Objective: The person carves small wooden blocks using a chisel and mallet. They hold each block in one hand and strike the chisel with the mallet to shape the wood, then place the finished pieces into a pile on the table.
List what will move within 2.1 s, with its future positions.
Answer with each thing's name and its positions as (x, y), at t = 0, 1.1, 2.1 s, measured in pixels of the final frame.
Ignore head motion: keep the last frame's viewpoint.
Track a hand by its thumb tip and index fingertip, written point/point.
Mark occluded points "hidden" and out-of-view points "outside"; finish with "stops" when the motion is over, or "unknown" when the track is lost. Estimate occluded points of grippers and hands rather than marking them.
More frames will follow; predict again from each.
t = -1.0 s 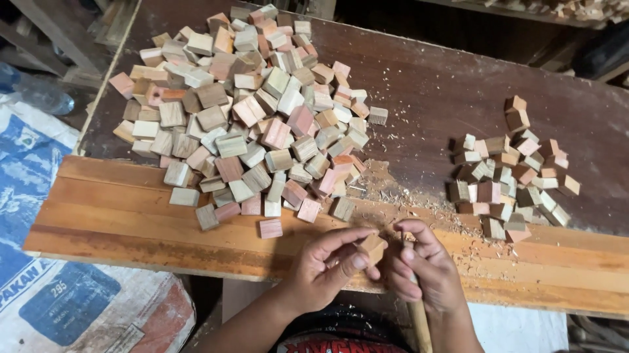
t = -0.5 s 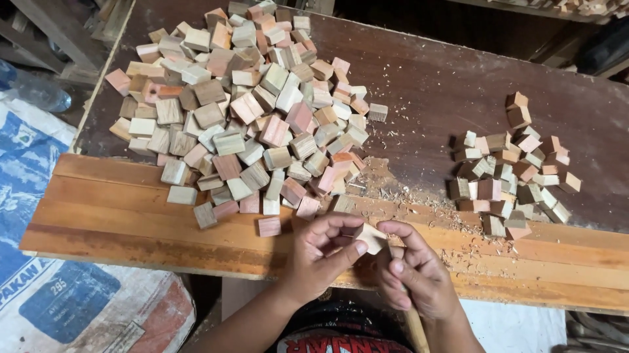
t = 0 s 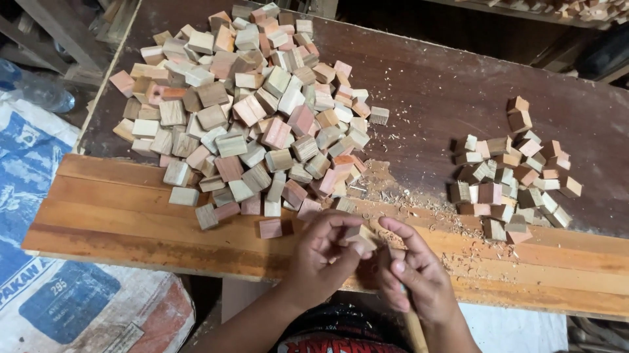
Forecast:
left hand: (358, 247)/(360, 225) (361, 252)/(356, 234) (368, 255)/(373, 233)
right hand: (395, 266)/(383, 222) (372, 268)/(370, 224) (395, 279)/(383, 236)

